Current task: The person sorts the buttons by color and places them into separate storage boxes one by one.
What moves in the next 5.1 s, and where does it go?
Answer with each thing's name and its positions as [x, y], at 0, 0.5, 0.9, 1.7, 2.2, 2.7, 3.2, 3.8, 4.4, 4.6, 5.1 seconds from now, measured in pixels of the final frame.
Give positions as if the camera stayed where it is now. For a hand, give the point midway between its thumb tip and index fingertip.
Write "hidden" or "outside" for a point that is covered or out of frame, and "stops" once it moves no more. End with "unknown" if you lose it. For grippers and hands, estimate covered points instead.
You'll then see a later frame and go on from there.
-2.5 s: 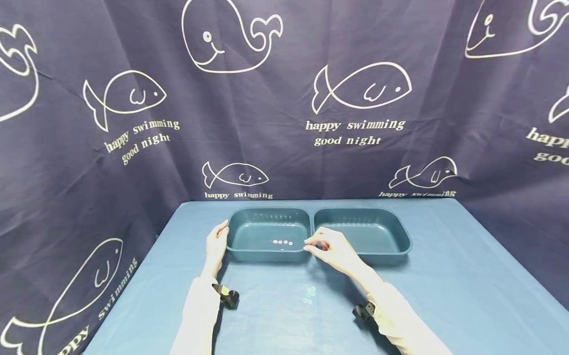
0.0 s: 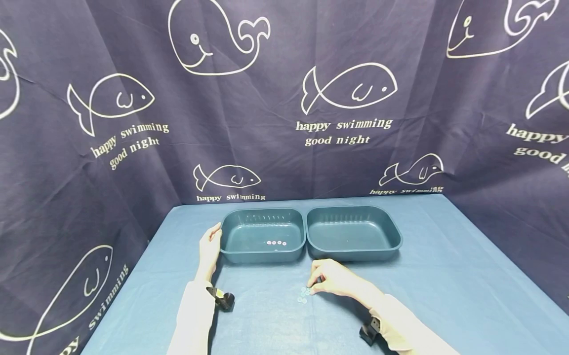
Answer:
small light teal button: [309, 289] [311, 289] [308, 287] [312, 265] [321, 251] [329, 239] [336, 234] [339, 231] [342, 230] [344, 228] [341, 239]
right hand: [314, 292] [316, 291] [314, 289] [318, 268] [326, 252] [335, 241] [341, 235] [345, 233] [349, 230] stops

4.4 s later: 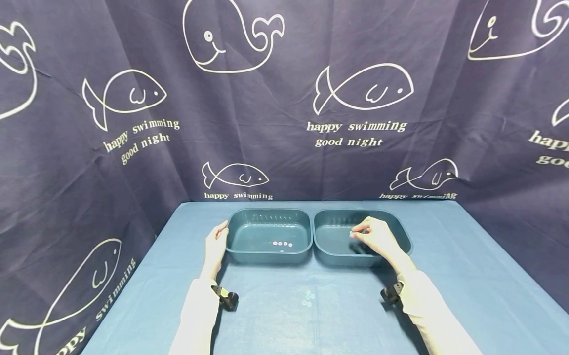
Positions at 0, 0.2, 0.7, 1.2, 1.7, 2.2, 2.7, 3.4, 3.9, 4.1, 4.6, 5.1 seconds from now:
right hand: [358, 235] [358, 233] [358, 232] [358, 230] [347, 233] [332, 246] [322, 262] [318, 275] [316, 282] [317, 286] [320, 299] [318, 302]

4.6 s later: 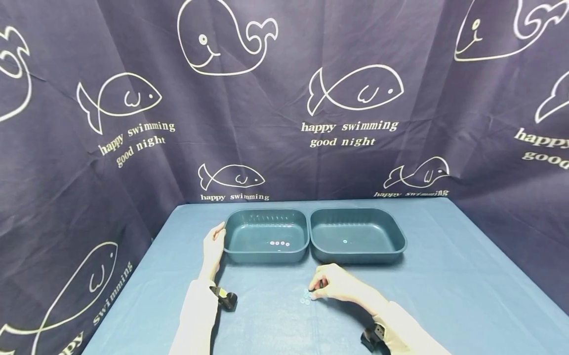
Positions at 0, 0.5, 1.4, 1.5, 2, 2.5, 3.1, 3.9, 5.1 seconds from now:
small light teal button: [310, 294] [311, 295] [311, 295] [309, 295] [310, 282] [315, 263] [328, 244] [345, 236] [356, 233]
right hand: [317, 296] [316, 299] [317, 298] [317, 297] [316, 284] [321, 266] [334, 245] [351, 238] [363, 234]

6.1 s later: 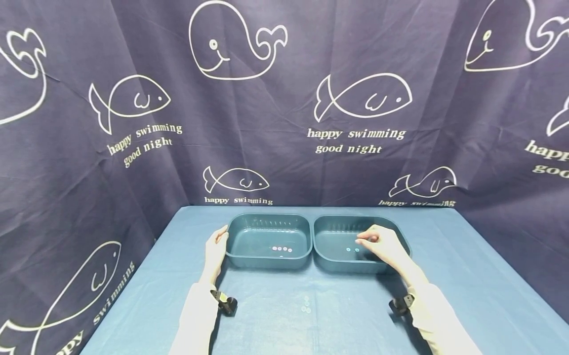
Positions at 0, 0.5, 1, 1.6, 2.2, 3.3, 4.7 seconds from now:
right hand: [363, 240] [352, 243] [338, 250] [322, 267] [313, 279] [311, 297] [312, 301]

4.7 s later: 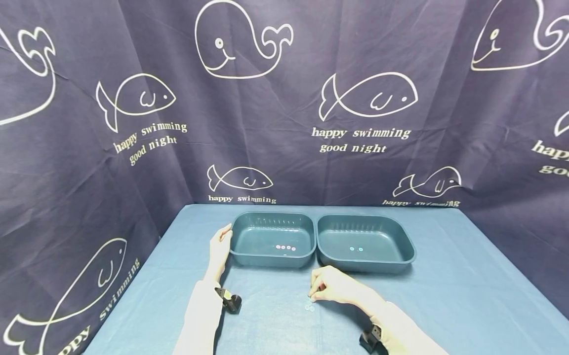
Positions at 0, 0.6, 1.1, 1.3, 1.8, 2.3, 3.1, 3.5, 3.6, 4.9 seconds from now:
small light teal button: [312, 298] [311, 295] [310, 295] [311, 290] [314, 278] [318, 265] [339, 240] [350, 234] [352, 233] [372, 236]
right hand: [316, 300] [317, 296] [317, 295] [318, 289] [320, 278] [325, 268] [344, 242] [357, 235] [359, 233] [381, 236]

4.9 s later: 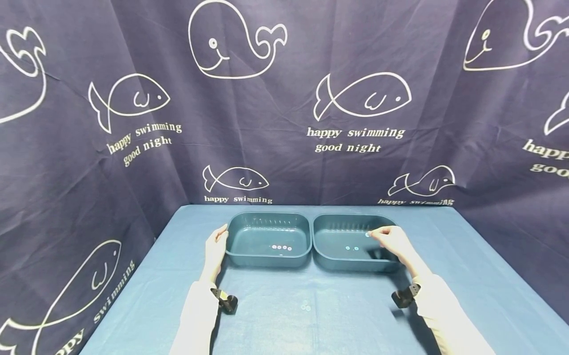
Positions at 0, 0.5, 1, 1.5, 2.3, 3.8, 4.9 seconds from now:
small light teal button: [367, 235] [370, 235] [365, 251] stops
right hand: [376, 234] [378, 236] [374, 235] [364, 234] [334, 256] [313, 291] [313, 312]

